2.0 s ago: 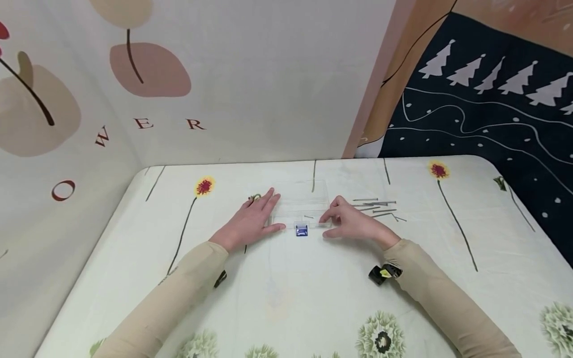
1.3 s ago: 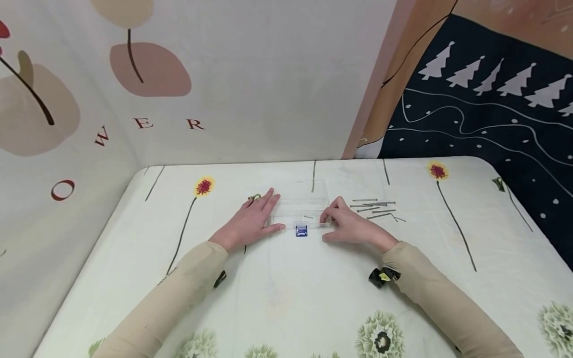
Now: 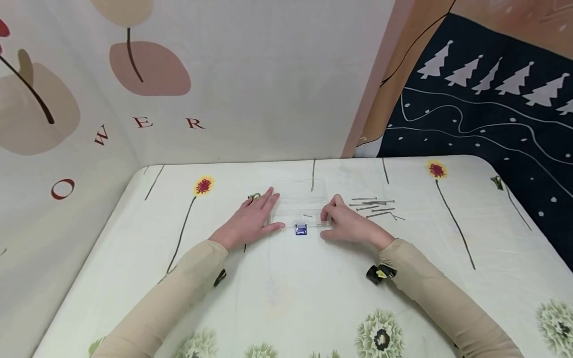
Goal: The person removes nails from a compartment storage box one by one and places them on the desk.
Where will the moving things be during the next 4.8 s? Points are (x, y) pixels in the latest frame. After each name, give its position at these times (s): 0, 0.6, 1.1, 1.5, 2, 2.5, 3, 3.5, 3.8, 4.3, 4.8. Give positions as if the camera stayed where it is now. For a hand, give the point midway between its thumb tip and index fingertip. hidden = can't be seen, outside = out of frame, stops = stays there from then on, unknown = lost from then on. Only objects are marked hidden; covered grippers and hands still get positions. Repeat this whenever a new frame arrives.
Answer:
small metal nail: (323, 223) (323, 221) (330, 216) (342, 215) (356, 211) (371, 213) (387, 213) (398, 213) (400, 215) (400, 215) hidden
right hand: (315, 230) (318, 224) (325, 218) (334, 218) (349, 215) (364, 218) (381, 212) (392, 212) (393, 214) (394, 211) (380, 209)

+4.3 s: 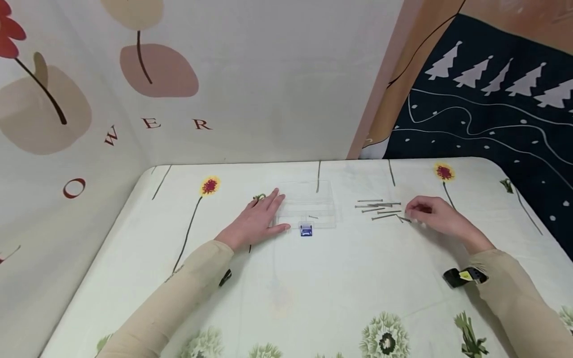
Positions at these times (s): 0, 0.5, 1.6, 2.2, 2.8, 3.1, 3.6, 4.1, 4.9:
right hand: (400, 213) (386, 211) (343, 215) (323, 216) (313, 224) (314, 226) (317, 229) (318, 230) (313, 232)

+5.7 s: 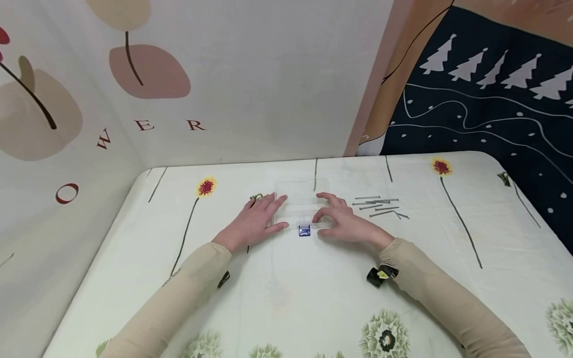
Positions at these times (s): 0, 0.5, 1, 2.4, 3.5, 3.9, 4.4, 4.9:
small metal nail: (313, 223) (313, 222) (313, 223) (312, 222) (315, 214) (324, 205) (330, 211) (348, 213)
right hand: (310, 230) (309, 232) (308, 232) (306, 224) (309, 216) (318, 206) (324, 207) (342, 210)

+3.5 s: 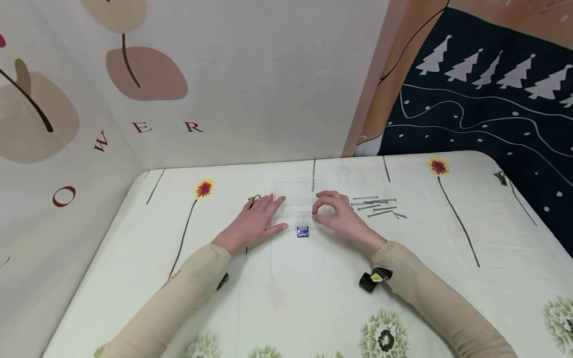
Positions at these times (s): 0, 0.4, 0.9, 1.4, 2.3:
small metal nail: (313, 215) (322, 206) (328, 211) (347, 214) hidden
right hand: (307, 216) (316, 207) (323, 208) (340, 210) unknown

